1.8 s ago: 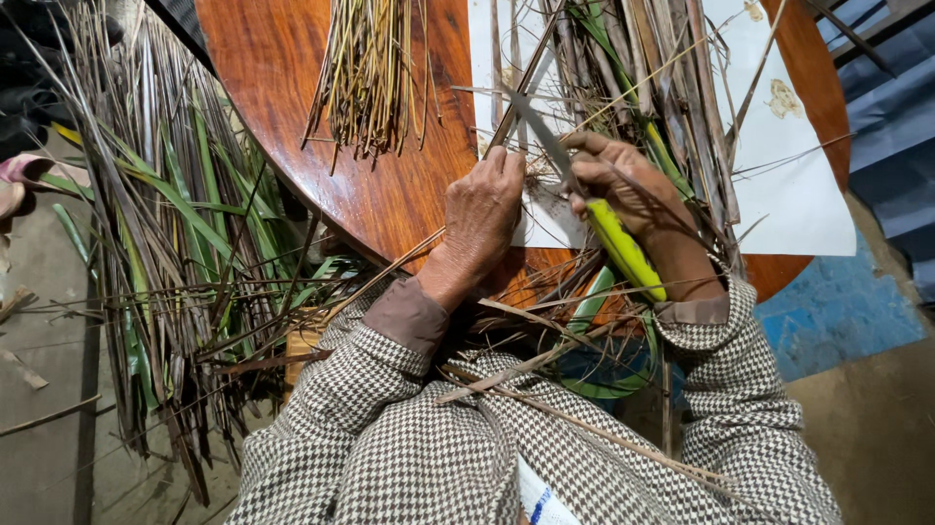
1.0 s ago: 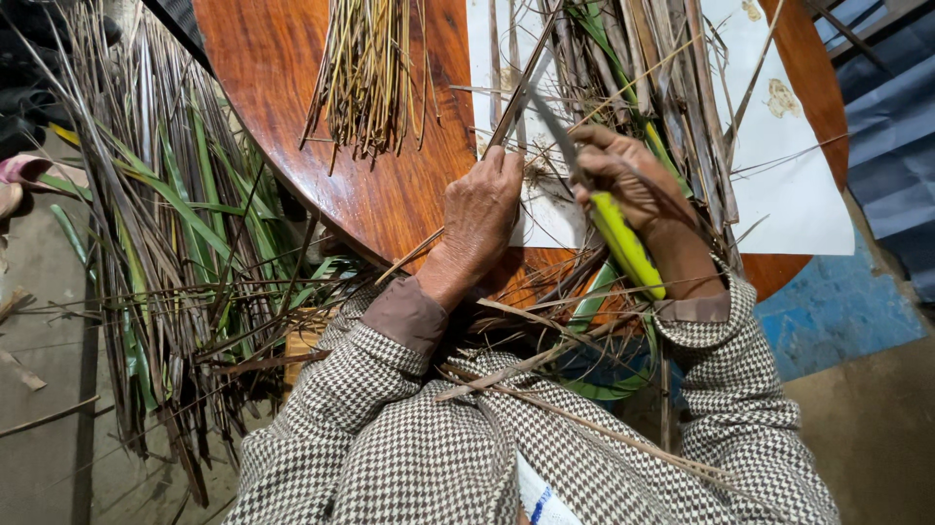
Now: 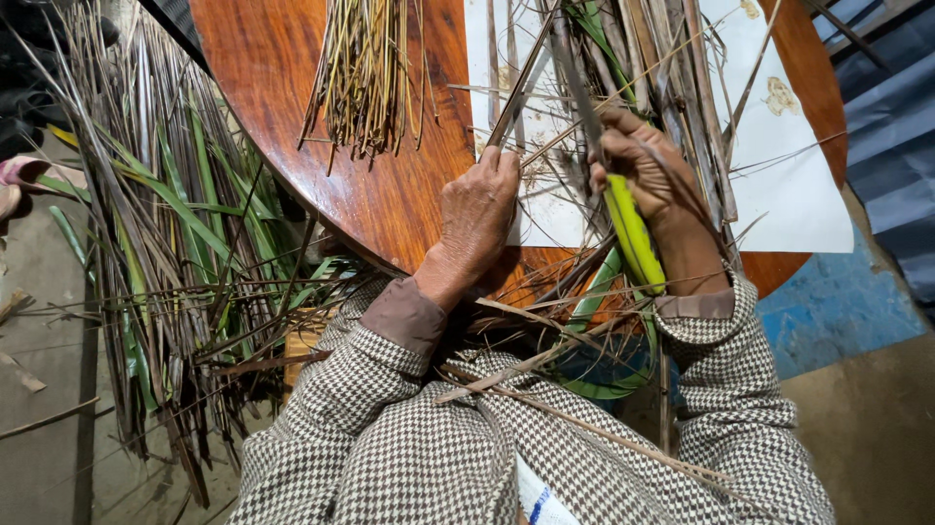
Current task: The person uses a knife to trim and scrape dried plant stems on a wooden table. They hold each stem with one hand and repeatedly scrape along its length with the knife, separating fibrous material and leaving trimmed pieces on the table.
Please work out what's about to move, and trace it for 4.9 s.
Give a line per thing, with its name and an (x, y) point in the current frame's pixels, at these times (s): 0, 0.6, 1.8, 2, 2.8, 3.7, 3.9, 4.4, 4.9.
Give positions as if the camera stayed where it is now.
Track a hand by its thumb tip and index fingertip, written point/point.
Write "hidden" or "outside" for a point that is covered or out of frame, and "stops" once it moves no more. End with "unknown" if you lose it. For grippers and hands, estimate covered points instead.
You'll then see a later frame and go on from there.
knife with yellow-green handle: (611, 172) (597, 183) (578, 199) stops
long thin yellowish plant stem: (523, 163) (532, 160) (572, 76) (569, 75) (546, 85) hidden hidden hidden hidden
left hand: (503, 183)/(508, 177) (510, 185)/(512, 182) (546, 193)/(539, 179) (550, 201)/(542, 187) (534, 195)/(532, 168) (560, 200)/(581, 202) (561, 203)/(569, 206) (561, 201)/(559, 193) (564, 196)/(576, 201)
right hand: (605, 138)/(601, 115) (584, 149)/(575, 122) (563, 170)/(546, 139) (564, 170)/(547, 138) (564, 171)/(552, 147) (565, 166)/(550, 140) (569, 168)/(550, 136) stops

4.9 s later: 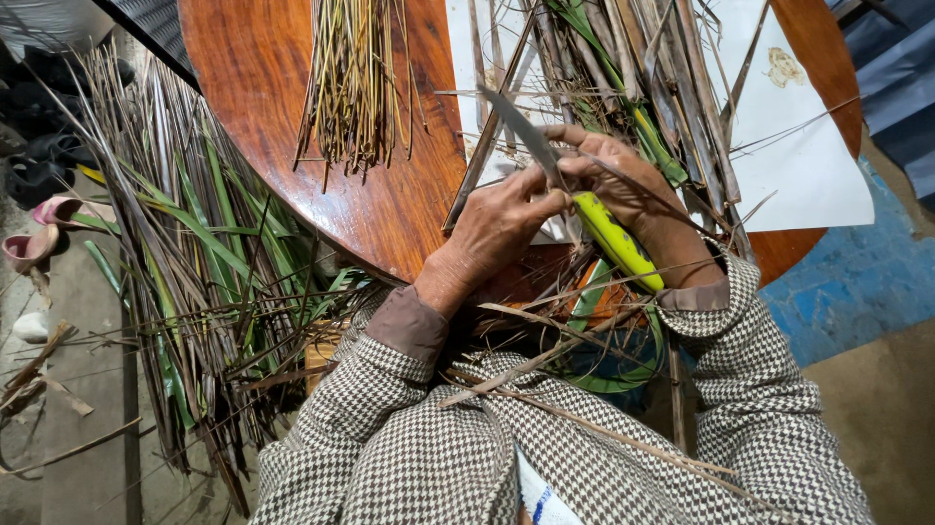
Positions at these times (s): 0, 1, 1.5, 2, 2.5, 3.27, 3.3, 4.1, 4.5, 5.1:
knife with yellow-green handle: (576, 191) (584, 184) (585, 185) (592, 180) (590, 182) (595, 173) (598, 169) (581, 191) (565, 209) (578, 197)
long thin yellowish plant stem: hidden (380, 135) (430, 162) (472, 184) (477, 187) (483, 182) (483, 182) (471, 207) (466, 210) (460, 221)
left hand: (551, 195)/(564, 199) (525, 171)/(535, 178) (557, 193)/(572, 188) (481, 166)/(484, 156) (489, 177)/(492, 168) (491, 181)/(496, 178) (491, 181)/(496, 179) (490, 186)/(497, 180) (493, 190)/(500, 180) (499, 193)/(508, 181)
right hand: (561, 162)/(540, 134) (570, 157)/(554, 134) (573, 151)/(562, 130) (581, 146)/(567, 129) (579, 149)/(562, 117) (582, 141)/(571, 112) (585, 136)/(574, 108) (562, 150)/(542, 126) (542, 176)/(523, 150) (558, 164)/(541, 143)

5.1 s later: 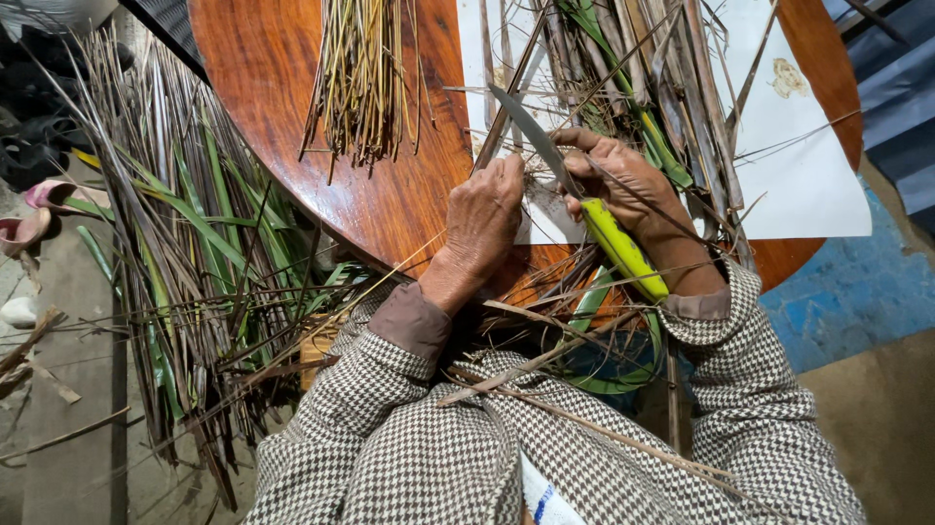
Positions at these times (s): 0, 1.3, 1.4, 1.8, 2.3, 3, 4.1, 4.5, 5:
knife with yellow-green handle: (584, 198) (600, 183) (607, 178) (601, 187) (594, 191) (611, 170) (577, 198) (577, 195) (609, 164)
long thin yellowish plant stem: (465, 217) (442, 232) (443, 231) (440, 230) (440, 231) (438, 231) (429, 239) stops
right hand: (565, 164)/(549, 142) (583, 150)/(576, 139) (592, 142)/(585, 133) (589, 147)/(582, 136) (577, 150)/(567, 139) (600, 134)/(594, 125) (557, 163)/(540, 142) (560, 160)/(544, 139) (602, 129)/(593, 109)

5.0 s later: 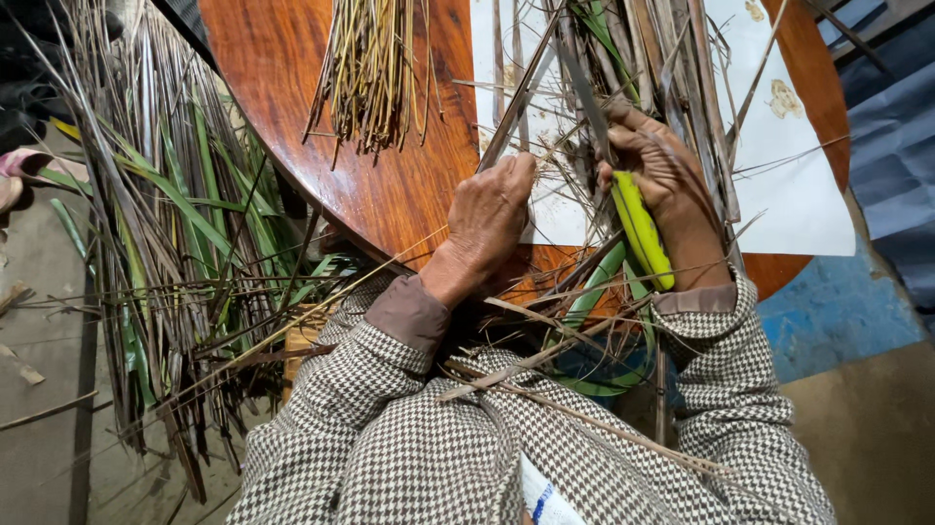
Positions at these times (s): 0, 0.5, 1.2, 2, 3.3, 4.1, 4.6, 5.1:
knife with yellow-green handle: (615, 169) (610, 175) (587, 198) (575, 213) (597, 189) (592, 195) (594, 193) (611, 178)
right hand: (611, 133)/(603, 113) (601, 141)/(594, 121) (568, 163)/(560, 146) (549, 184)/(542, 171) (586, 157)/(581, 143) (579, 158)/(577, 148) (573, 162)/(563, 153) (602, 154)/(603, 134)

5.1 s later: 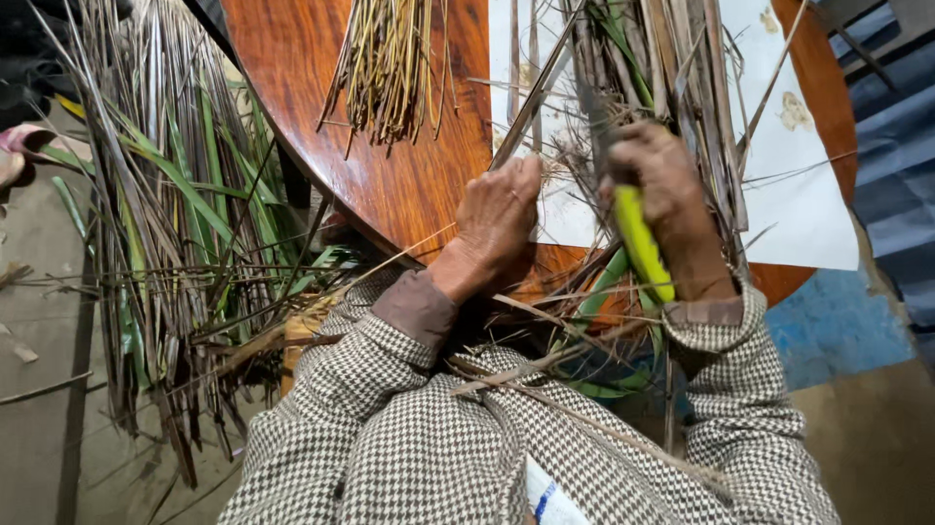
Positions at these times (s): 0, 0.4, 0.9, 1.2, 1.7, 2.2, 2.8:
knife with yellow-green handle: (621, 181) (613, 193) (594, 209) (615, 191) (647, 166) (608, 200) (601, 206)
right hand: (613, 156)/(615, 136) (598, 158)/(597, 139) (579, 175)/(572, 155) (602, 156)/(595, 144) (637, 134)/(638, 121) (595, 163)/(585, 145) (585, 173)/(580, 155)

